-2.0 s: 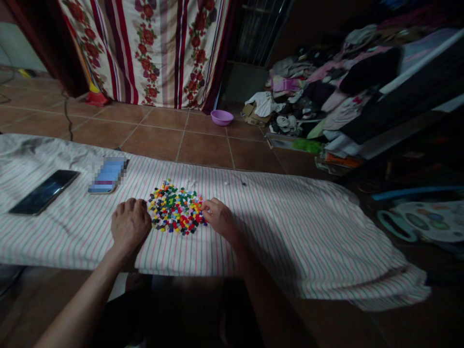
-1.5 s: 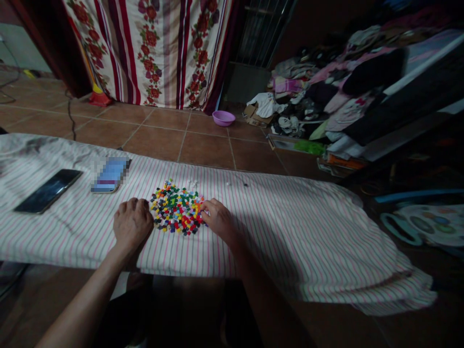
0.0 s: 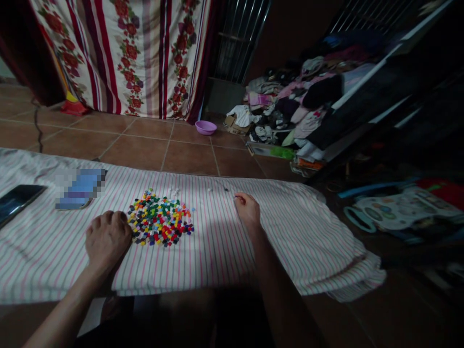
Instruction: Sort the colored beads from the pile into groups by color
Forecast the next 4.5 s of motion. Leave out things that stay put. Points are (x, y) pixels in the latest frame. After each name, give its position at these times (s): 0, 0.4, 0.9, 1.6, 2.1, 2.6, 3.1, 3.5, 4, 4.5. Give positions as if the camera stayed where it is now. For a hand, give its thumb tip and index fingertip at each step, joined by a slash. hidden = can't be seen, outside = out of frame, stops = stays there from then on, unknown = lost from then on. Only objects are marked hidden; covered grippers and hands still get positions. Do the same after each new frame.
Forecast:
dark blue bead: (236, 196) (241, 188) stops
right hand: (238, 199)/(233, 197) (244, 190)/(240, 188) (240, 192)/(236, 190) (243, 192)/(239, 190) (188, 204)/(185, 206) (171, 218)/(168, 220) (166, 220)/(168, 222) (170, 217)/(168, 219) (168, 220)/(168, 220) (179, 218)/(174, 217)

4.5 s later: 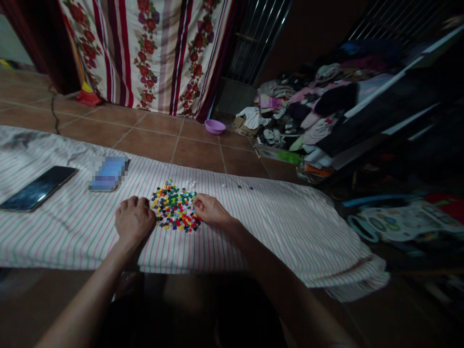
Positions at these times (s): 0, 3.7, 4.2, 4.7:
lavender bead: (194, 202) (269, 191) (268, 192) (271, 194)
right hand: (198, 209)/(194, 207) (269, 193)/(266, 190) (270, 194)/(266, 192) (275, 196)/(272, 192)

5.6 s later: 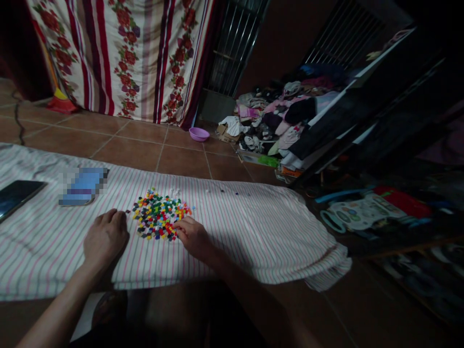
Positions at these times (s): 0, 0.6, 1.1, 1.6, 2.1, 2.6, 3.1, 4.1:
right hand: (178, 230)/(171, 231) (169, 227)/(160, 226) (163, 229)/(159, 231) (162, 229)/(159, 230) (175, 225)/(169, 227) (170, 228)/(166, 230) (166, 231)/(165, 231) (202, 209)/(199, 207)

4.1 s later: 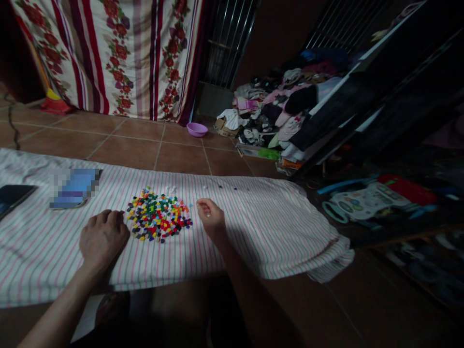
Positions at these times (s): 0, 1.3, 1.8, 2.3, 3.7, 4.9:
pale peach bead: (199, 203) (258, 189) stops
right hand: (199, 207)/(195, 205) (259, 191)/(255, 190) (259, 191)/(255, 189) (261, 190)/(257, 186) (188, 219)/(183, 221) (174, 224)/(174, 226)

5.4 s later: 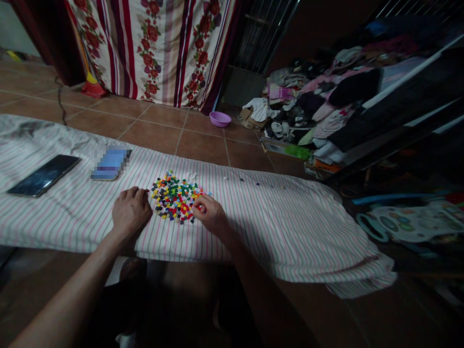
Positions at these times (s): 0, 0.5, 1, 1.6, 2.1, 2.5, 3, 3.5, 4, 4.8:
light pink bead: (194, 205) (225, 190) (231, 192) (228, 192) stops
hot pink bead: hidden hidden hidden hidden hidden hidden hidden (205, 210) (233, 195) (246, 196)
right hand: (196, 209)/(195, 210) (224, 193)/(224, 192) (231, 193)/(229, 192) (230, 194)/(225, 193) (231, 197)/(226, 196) (233, 197)/(227, 195) (211, 211)/(206, 211) (209, 211)/(206, 212) (235, 199)/(233, 197) (249, 200)/(245, 198)

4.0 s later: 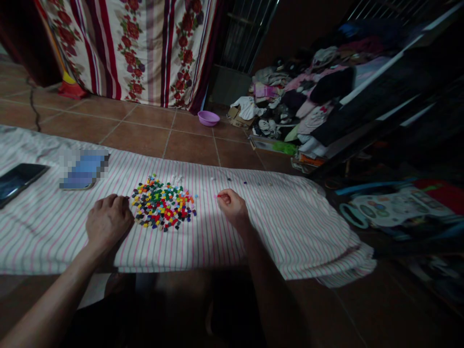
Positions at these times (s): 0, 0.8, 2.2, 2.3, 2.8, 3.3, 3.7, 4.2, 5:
hot pink bead: (218, 196) (233, 196) stops
right hand: (221, 199)/(219, 198) (236, 199)/(232, 198) (236, 200)/(234, 200) (236, 199)/(234, 199) (224, 197)/(221, 197) (191, 212)/(187, 214) (186, 213)/(182, 216) (187, 216)/(182, 219) (184, 223)/(182, 225)

